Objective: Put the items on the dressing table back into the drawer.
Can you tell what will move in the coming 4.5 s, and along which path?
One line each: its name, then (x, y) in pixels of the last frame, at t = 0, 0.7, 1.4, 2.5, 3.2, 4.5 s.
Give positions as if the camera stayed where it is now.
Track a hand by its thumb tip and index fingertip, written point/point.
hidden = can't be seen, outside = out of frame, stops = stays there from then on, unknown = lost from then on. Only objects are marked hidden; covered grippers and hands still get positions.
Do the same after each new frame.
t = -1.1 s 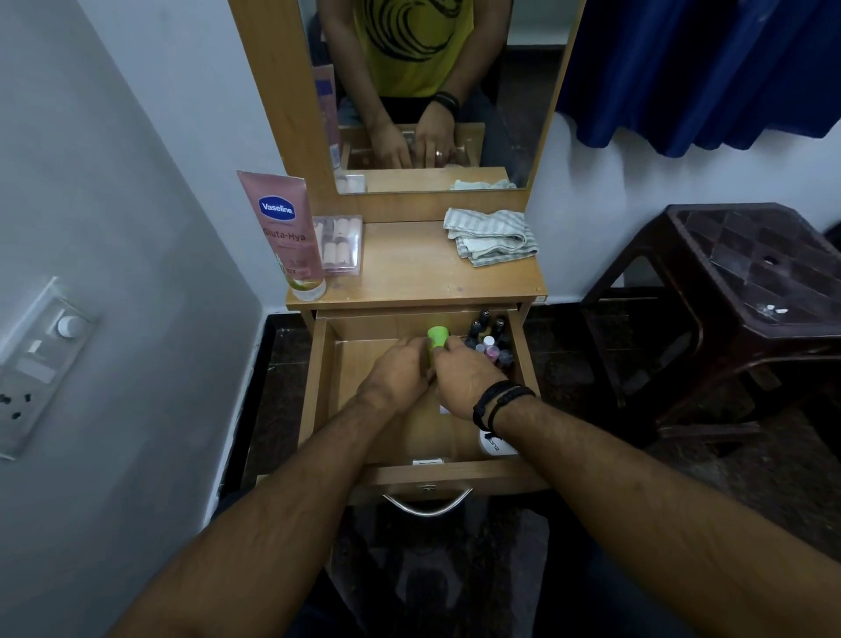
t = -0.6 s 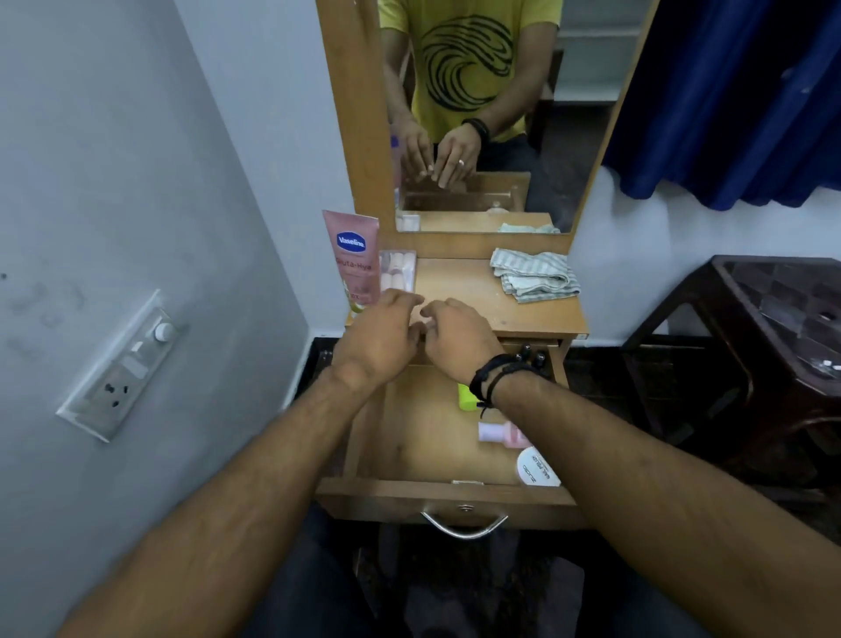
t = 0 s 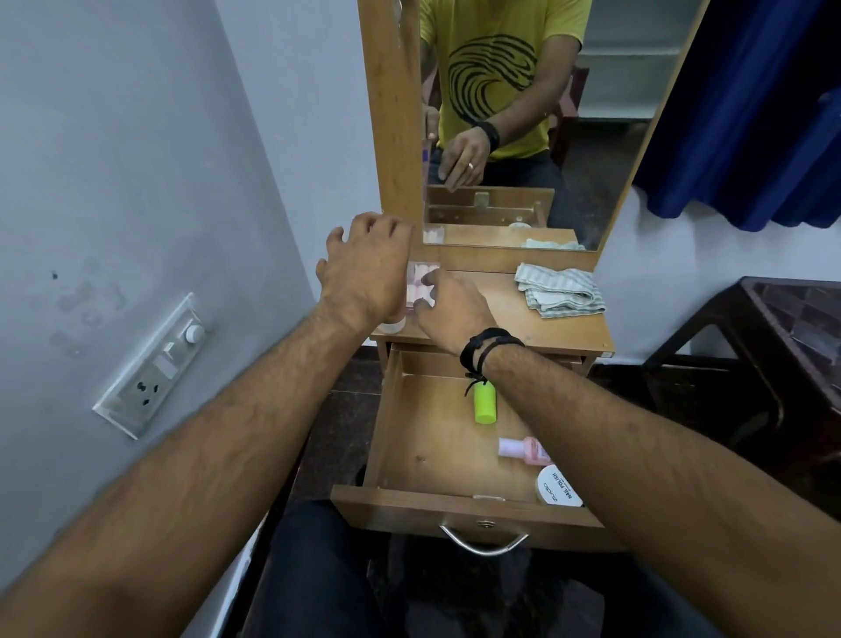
pink Vaseline lotion tube: (389, 313) (437, 373) (442, 472) stops
clear box of pink cosmetics: (419, 283) (419, 283) (419, 283) (419, 283) (409, 285) (430, 399)
left hand: (392, 300)/(405, 226) (400, 343)/(404, 347) (427, 467)/(432, 449) (435, 412)/(429, 402) (406, 313)/(395, 297) (416, 402)/(410, 395)
right hand: (421, 298)/(424, 277) (466, 418)/(456, 364) (484, 488)/(474, 466) (448, 411)/(446, 395) (418, 315)/(423, 285) (445, 423)/(451, 398)

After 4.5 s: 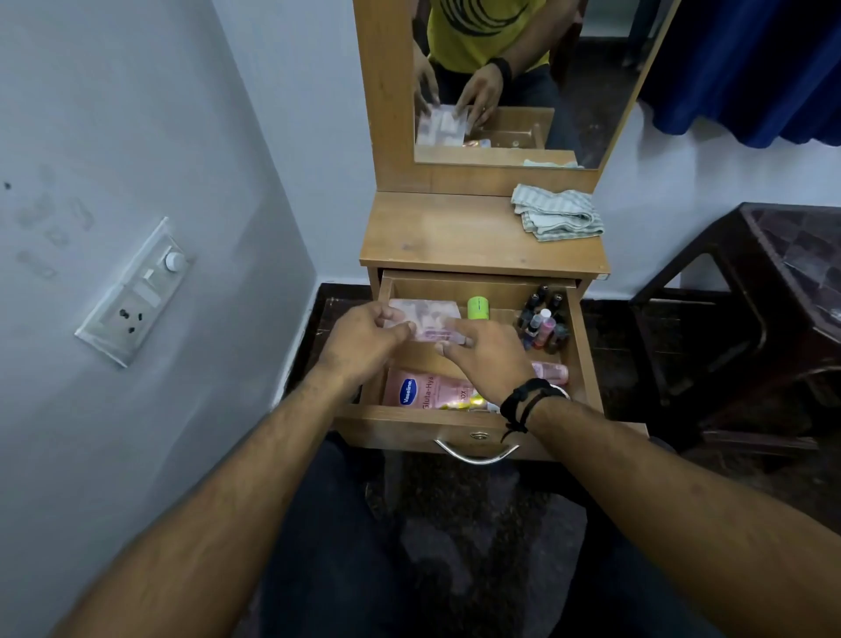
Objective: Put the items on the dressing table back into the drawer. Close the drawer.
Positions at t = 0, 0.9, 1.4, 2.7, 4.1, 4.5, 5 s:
clear box of pink cosmetics: (424, 320) (426, 326) (424, 323) (427, 301) (427, 301) (427, 301) hidden
wooden drawer with metal handle: (478, 368) (478, 368) (478, 368) (486, 401) (481, 337) (478, 324) (476, 306)
left hand: (410, 323)/(404, 317) (405, 362)/(407, 336) (415, 362)/(410, 331) (477, 489)/(476, 458) (460, 420)/(476, 364) (462, 409)/(475, 346) (459, 368)/(473, 318)
right hand: (440, 342)/(445, 320) (457, 355)/(444, 345) (452, 354)/(441, 352) (494, 470)/(488, 460) (496, 418)/(496, 374) (493, 402)/(494, 353) (489, 369)/(492, 324)

